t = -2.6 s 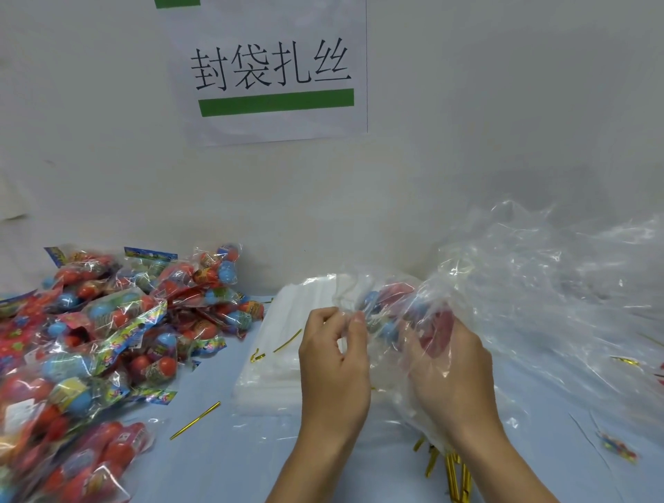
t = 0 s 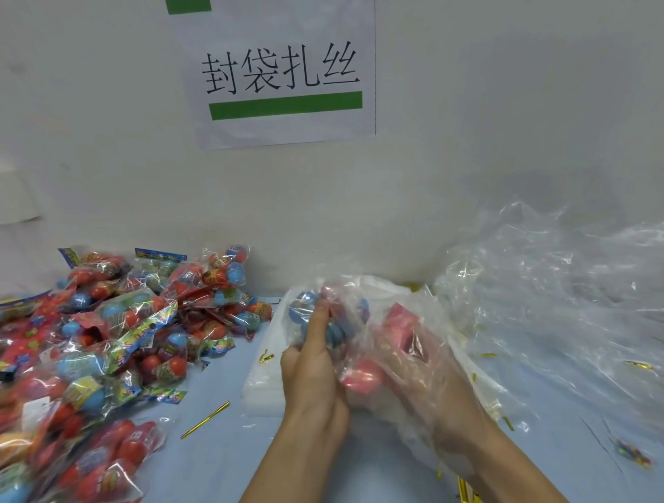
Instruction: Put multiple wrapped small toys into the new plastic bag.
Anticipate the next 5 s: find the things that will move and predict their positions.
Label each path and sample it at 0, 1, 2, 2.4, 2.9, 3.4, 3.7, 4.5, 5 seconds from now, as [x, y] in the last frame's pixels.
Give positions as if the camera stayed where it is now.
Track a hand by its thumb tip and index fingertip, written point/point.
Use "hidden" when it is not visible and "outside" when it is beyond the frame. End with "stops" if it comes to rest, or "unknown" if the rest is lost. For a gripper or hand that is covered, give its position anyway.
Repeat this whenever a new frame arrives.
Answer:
clear plastic bag: [389, 353] [364, 345] [348, 338] [337, 344] [352, 412] [346, 421] [365, 417] [350, 453] [350, 453]
packets of mostly blue toy eggs: [353, 332] [309, 331] [297, 317] [300, 341] [330, 408] [330, 409] [332, 411] [339, 445] [339, 445]
left hand: [348, 304]/[368, 313] [296, 303]/[275, 311] [274, 297]/[240, 326] [278, 315]/[241, 348] [312, 341]/[282, 334] [282, 319]/[274, 313] [280, 321]/[279, 334] [247, 308]/[244, 309] [224, 287]/[214, 274]
right hand: [370, 343]/[360, 328] [460, 307]/[429, 291] [364, 378]/[356, 399] [338, 356]/[327, 361] [355, 384]/[345, 367] [374, 359]/[379, 413] [433, 318]/[454, 346] [347, 379]/[325, 343] [354, 371]/[328, 341]

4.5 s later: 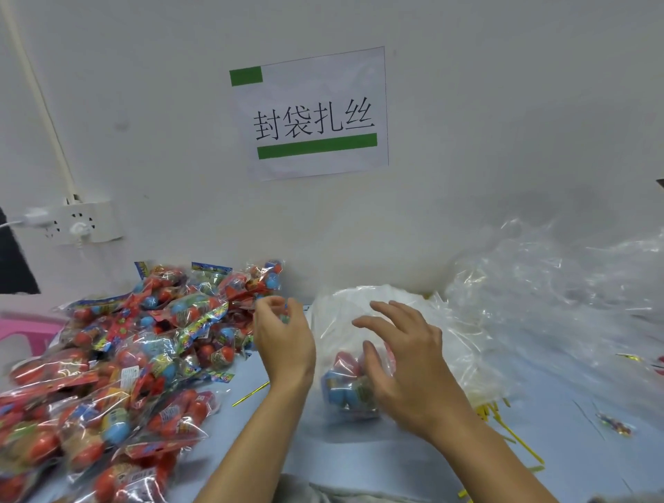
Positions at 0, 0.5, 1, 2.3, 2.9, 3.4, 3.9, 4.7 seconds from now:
packets of mostly red toy eggs: [255, 280] [262, 277] [259, 268] [340, 290] [364, 290] [323, 305] [365, 293] [360, 295]
left hand: [287, 299]/[284, 300] [263, 291]/[255, 282] [245, 267]/[243, 265] [304, 292]/[320, 295] [374, 316]/[338, 279] [312, 291]/[314, 297] [335, 291]/[358, 287] [357, 287]/[341, 281]
right hand: [364, 349]/[347, 323] [369, 342]/[349, 322] [370, 341]/[349, 324] [374, 336]/[358, 276] [398, 296]/[396, 276] [404, 282]/[414, 276] [361, 320]/[380, 280] [386, 301]/[367, 284]

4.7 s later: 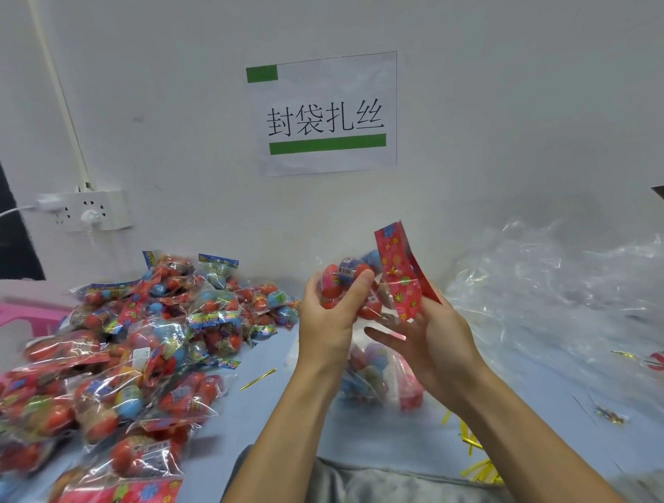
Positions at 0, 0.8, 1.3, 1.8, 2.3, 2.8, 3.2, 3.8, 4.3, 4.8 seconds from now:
packets of mostly red toy eggs: [371, 282] [375, 289] [385, 296] [371, 298] [371, 293] [372, 296] [375, 301] [379, 298] [381, 292] [444, 273]
left hand: [371, 273]/[352, 270] [394, 282]/[348, 256] [383, 273]/[360, 267] [359, 261]/[347, 270] [361, 271]/[341, 265] [352, 257]/[344, 269] [349, 262]/[352, 277] [356, 260]/[357, 278] [352, 254]/[350, 268] [369, 268]/[351, 260]
right hand: [396, 289]/[378, 273] [397, 276]/[380, 274] [412, 273]/[404, 288] [394, 282]/[389, 295] [393, 288]/[384, 275] [365, 290]/[375, 278] [383, 286]/[380, 284] [367, 288]/[378, 281] [382, 284]/[374, 278] [437, 261]/[430, 260]

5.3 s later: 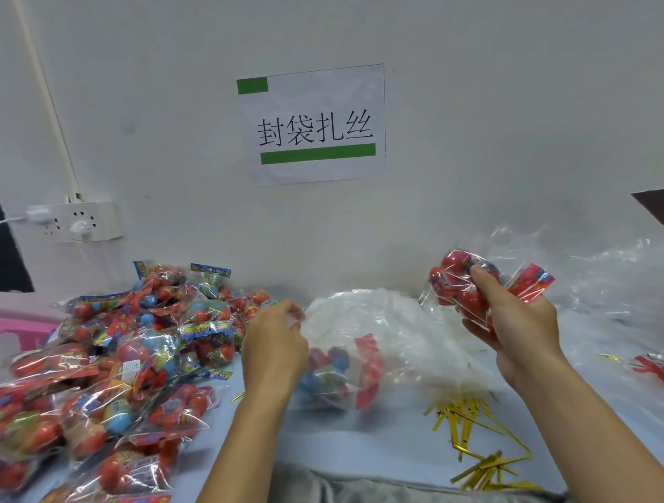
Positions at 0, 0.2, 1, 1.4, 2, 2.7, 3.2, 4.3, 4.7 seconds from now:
clear plastic bag: [358, 368] [323, 377] [283, 361] [280, 359] [281, 364] [274, 361] [287, 360] [299, 365] [298, 369]
packets of mostly blue toy eggs: [334, 375] [310, 385] [275, 380] [267, 378] [267, 378] [264, 378] [274, 379] [286, 393] [285, 393]
packets of mostly red toy eggs: [479, 285] [484, 292] [460, 300] [411, 318] [399, 334] [390, 342] [311, 342] [310, 346] [310, 348]
left hand: [289, 324]/[303, 313] [268, 338]/[274, 304] [353, 316]/[354, 314] [346, 302]/[355, 309] [369, 311]/[372, 319] [375, 302]/[376, 301] [391, 297]/[390, 325] [417, 313]/[420, 332] [409, 313]/[415, 326]
right hand: [471, 265]/[479, 274] [468, 273]/[478, 284] [447, 280]/[446, 286] [412, 303]/[393, 302] [381, 319]/[386, 332] [366, 311]/[355, 330] [351, 331]/[332, 343] unknown

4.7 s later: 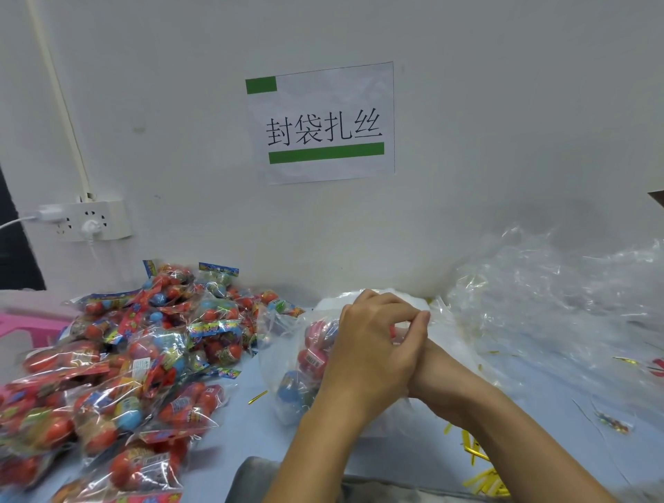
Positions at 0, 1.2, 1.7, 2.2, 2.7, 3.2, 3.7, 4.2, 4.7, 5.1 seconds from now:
clear plastic bag: [311, 368] [329, 367] [341, 367] [328, 349] [331, 330] [372, 343] [378, 350] [386, 353] [375, 351] [375, 354]
packets of mostly blue toy eggs: [297, 392] [298, 381] [351, 409] [333, 380] [337, 373] [400, 377] [407, 382] [414, 385] [401, 382] [401, 380]
packets of mostly red toy eggs: [320, 347] [313, 336] [296, 336] [323, 328] [313, 335] [355, 374] [361, 376] [370, 376] [356, 375] [351, 375]
left hand: [421, 312]/[426, 326] [409, 326]/[412, 338] [381, 310]/[387, 321] [306, 280]/[316, 285] [276, 281]/[290, 282] [310, 286]/[325, 292] [317, 291]/[331, 299] [324, 294]/[338, 303] [321, 285]/[334, 295] [311, 328]/[322, 299]
right hand: [379, 344]/[370, 328] [370, 352]/[347, 354] [356, 335]/[330, 339] [380, 311]/[357, 301] [349, 349]/[354, 324] [411, 299]/[408, 304] [413, 307]/[415, 313] [422, 305]/[421, 313] [421, 308]/[418, 311] [453, 298]/[446, 281]

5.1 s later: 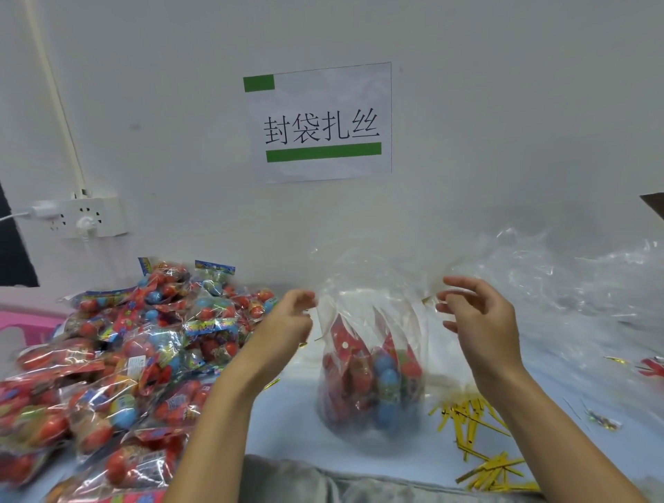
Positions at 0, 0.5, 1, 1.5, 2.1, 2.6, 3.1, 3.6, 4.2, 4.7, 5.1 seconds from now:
clear plastic bag: [370, 353] [376, 354] [386, 345] [392, 344] [393, 354] [392, 352] [393, 347] [393, 355] [392, 360] [388, 358] [388, 346]
packets of mostly blue toy eggs: [396, 379] [401, 375] [406, 375] [413, 375] [414, 385] [413, 378] [413, 374] [414, 381] [412, 389] [413, 379] [413, 374]
packets of mostly red toy eggs: [347, 373] [352, 359] [362, 354] [371, 353] stops
left hand: [307, 327]/[319, 298] [382, 395]/[357, 319] [387, 386]/[351, 309] [394, 390]/[358, 304] [391, 390]/[359, 306] [394, 389]/[359, 305] [392, 389]/[359, 306] [391, 389]/[355, 305] [396, 392]/[355, 303] [393, 396]/[375, 333] [392, 393]/[376, 358]
right hand: [448, 298]/[441, 281] [449, 303]/[438, 286] [411, 239]/[376, 240] [420, 303]/[410, 310] [406, 329]/[418, 340] [399, 306]/[434, 328] [413, 308]/[399, 315] [418, 327]/[420, 326] [384, 336]/[395, 350] [382, 306]/[369, 319] [465, 256]/[437, 247]

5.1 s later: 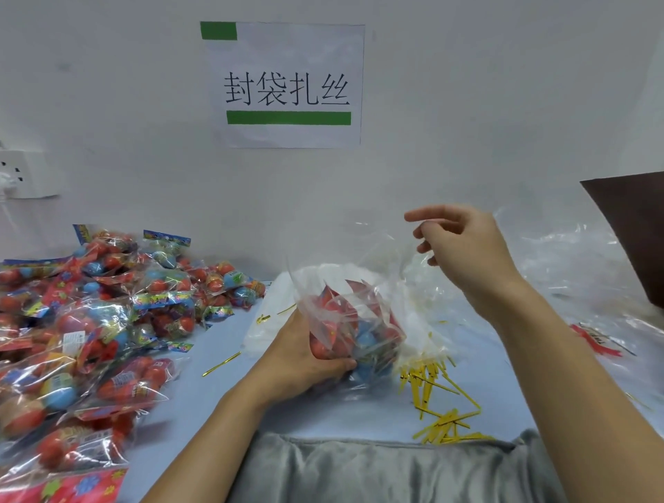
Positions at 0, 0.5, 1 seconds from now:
packets of mostly red toy eggs: [332, 327] [327, 337] [333, 353]
left hand: [355, 360]/[341, 328] [363, 338]/[326, 277] [347, 294]/[329, 281]
right hand: [431, 227]/[405, 217] [388, 305]/[369, 297] [389, 280]/[380, 288]

